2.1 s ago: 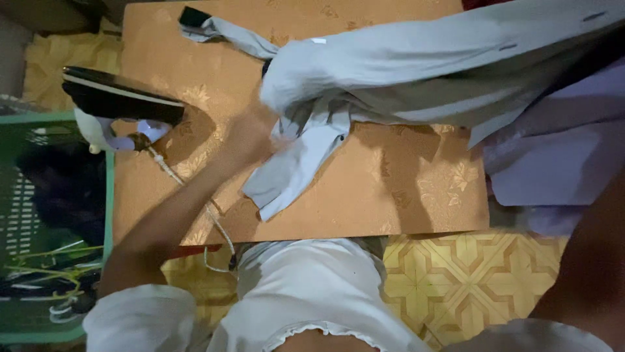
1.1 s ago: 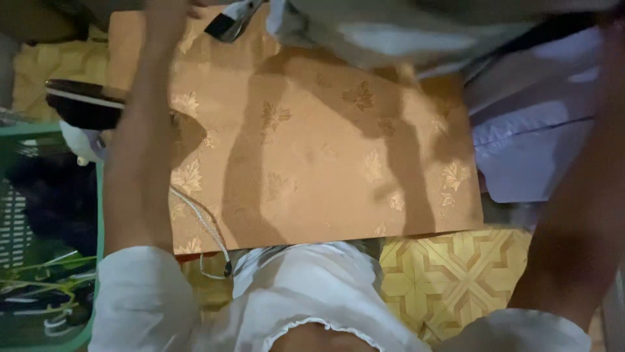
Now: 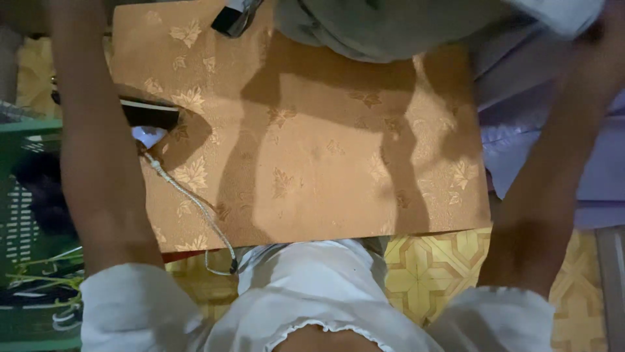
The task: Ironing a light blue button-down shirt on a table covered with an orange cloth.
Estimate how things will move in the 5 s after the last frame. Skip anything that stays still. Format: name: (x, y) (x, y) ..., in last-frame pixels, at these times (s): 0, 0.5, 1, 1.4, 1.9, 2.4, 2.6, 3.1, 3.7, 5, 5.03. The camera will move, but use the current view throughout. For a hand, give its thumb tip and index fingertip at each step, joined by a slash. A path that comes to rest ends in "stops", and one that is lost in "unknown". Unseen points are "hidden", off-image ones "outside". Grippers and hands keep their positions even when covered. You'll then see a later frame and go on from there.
light blue button-down shirt: (391, 24) (353, 97) (349, 115) (356, 112) (354, 108) (353, 107) (355, 99) (350, 103) (342, 114) (341, 127) (341, 126)
left hand: (136, 19)/(146, 23) (215, 126)/(216, 118) (209, 185)/(211, 177) (247, 128)/(240, 122) (245, 78)/(241, 81) (257, 70)/(253, 71) (244, 64)/(241, 67) (262, 87)/(249, 74) (215, 170)/(214, 163) (270, 178)/(264, 168) (271, 178)/(265, 168)
right hand: (592, 21)/(597, 16) (500, 153)/(495, 147) (490, 177)/(486, 168) (429, 154)/(429, 151) (397, 107)/(396, 96) (393, 93)/(396, 80) (394, 91)/(411, 80) (387, 111)/(402, 95) (434, 174)/(430, 173) (355, 193)/(355, 185) (347, 196)/(347, 186)

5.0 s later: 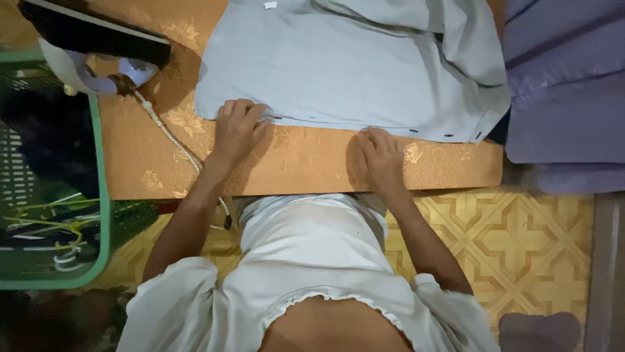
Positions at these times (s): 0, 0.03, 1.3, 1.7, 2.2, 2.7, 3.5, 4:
light blue button-down shirt: (352, 66) (351, 66) (359, 68) (359, 69) (365, 70) (363, 74) (369, 72) (367, 68)
white and black corded iron: (93, 45) (93, 45) (93, 45) (103, 37) (228, 105) (252, 120) (296, 111) (325, 110)
left hand: (270, 123)/(263, 111) (271, 123)/(265, 111) (131, 96)/(101, 98) (91, 49)/(64, 43) (245, 116)/(222, 91) (275, 128)/(251, 111) (322, 120)/(299, 103) (356, 118)/(333, 103)
right hand: (361, 142)/(361, 133) (352, 145)/(353, 134) (317, 149)/(323, 123) (311, 142)/(317, 114) (312, 136)/(317, 111) (320, 138)/(332, 112) (374, 140)/(400, 118) (399, 133)/(426, 114)

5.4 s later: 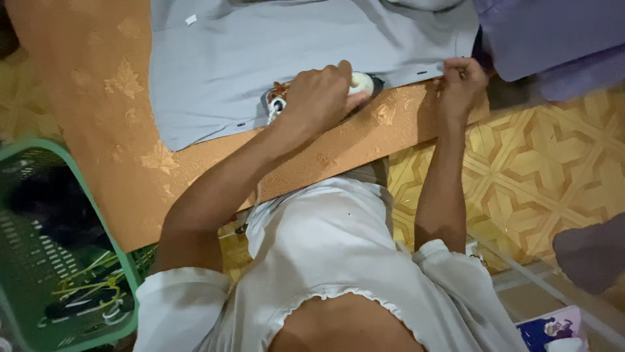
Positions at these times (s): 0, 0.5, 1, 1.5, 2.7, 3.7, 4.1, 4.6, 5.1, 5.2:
white and black corded iron: (327, 96) (337, 93) (346, 95) (363, 92) (334, 97) (209, 122) (202, 111) (167, 113) (165, 98) (162, 94)
left hand: (366, 91)/(338, 81) (380, 88)/(355, 79) (393, 87)/(367, 81) (410, 87)/(389, 81) (380, 92)/(356, 82) (231, 105)/(202, 104) (223, 88)/(195, 88) (177, 87)/(149, 92) (172, 66)/(146, 73) (165, 57)/(141, 61)
right hand: (446, 67)/(446, 64) (448, 71)/(453, 56) (449, 66)/(453, 56) (447, 73)/(454, 58) (447, 71)/(449, 65) (343, 57)/(349, 38) (288, 32)/(294, 1) (260, 67)/(256, 28) (253, 38)/(257, 1) (255, 33)/outside

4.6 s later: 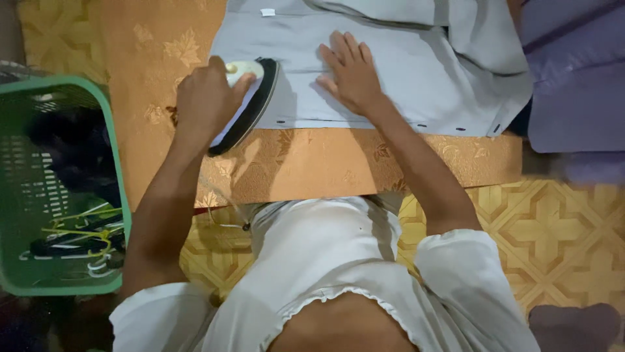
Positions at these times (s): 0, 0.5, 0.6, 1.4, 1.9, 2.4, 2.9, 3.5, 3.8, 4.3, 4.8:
light blue button-down shirt: (366, 63) (365, 63) (365, 63) (363, 60) (367, 61) (366, 61) (370, 56) (369, 51) (368, 46) (368, 42) (364, 40)
white and black corded iron: (232, 98) (234, 83) (232, 78) (236, 66) (257, 56) (252, 57) (230, 58) (266, 38) (264, 51) (329, 30) (298, 52)
left hand: (250, 76)/(222, 74) (251, 56)/(224, 56) (246, 46)/(222, 43) (259, 41)/(230, 30) (280, 30)/(252, 17) (276, 29)/(248, 17) (251, 35)/(223, 21) (290, 18)/(267, 1) (291, 32)/(264, 16) (365, 6)/outside (328, 37)/(307, 22)
right hand: (323, 76)/(330, 40) (327, 48)/(341, 16) (330, 43)/(345, 12) (334, 44)/(351, 15) (334, 33)/(335, 9) (370, 16)/(371, 11) (386, 28)/(389, 31) (376, 42)/(391, 15) (377, 41)/(390, 16) (403, 34)/(407, 9) (404, 40)/(419, 23)

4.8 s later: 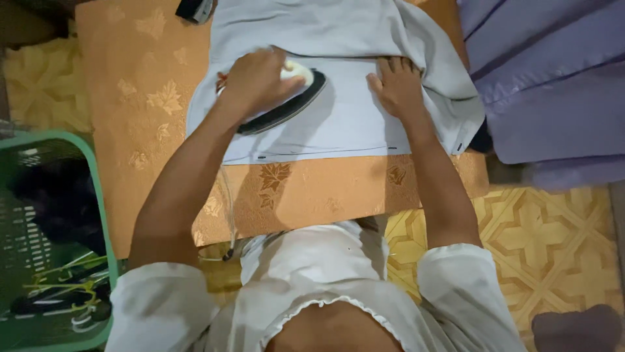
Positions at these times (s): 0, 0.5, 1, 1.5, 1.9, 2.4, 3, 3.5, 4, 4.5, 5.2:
white and black corded iron: (273, 94) (300, 89) (287, 104) (329, 88) (332, 102) (312, 112) (336, 95) (364, 76) (378, 81) (407, 84) (323, 100)
left hand: (300, 80)/(280, 67) (330, 73)/(309, 62) (314, 93)/(291, 81) (362, 74)/(344, 64) (363, 96)/(347, 80) (343, 99)/(321, 87) (371, 78)/(354, 69) (404, 58)/(384, 52) (415, 71)/(400, 68) (449, 74)/(432, 73) (355, 89)/(336, 77)
right hand: (370, 76)/(381, 61) (379, 96)/(390, 69) (387, 96)/(393, 73) (400, 100)/(417, 75) (406, 99)/(415, 77) (425, 71)/(460, 36) (434, 54)/(461, 31) (446, 47)/(464, 50) (470, 118)/(482, 123) (487, 109)/(487, 100) (479, 112)/(488, 106)

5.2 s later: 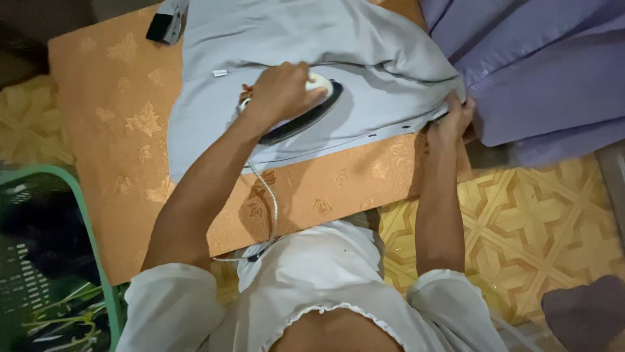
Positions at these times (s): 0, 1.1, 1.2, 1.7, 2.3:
light blue button-down shirt: (305, 72) (301, 80) (303, 79) (309, 80) (302, 85)
white and black corded iron: (291, 104) (254, 121) (259, 119) (328, 119) (245, 138)
left hand: (321, 89)/(301, 78) (285, 109)/(259, 98) (290, 110)/(264, 98) (365, 121)/(345, 105) (272, 124)/(246, 117)
right hand: (452, 97)/(460, 90) (407, 127)/(413, 127) (421, 123)/(428, 122) (431, 121)/(437, 123) (432, 123)/(433, 134)

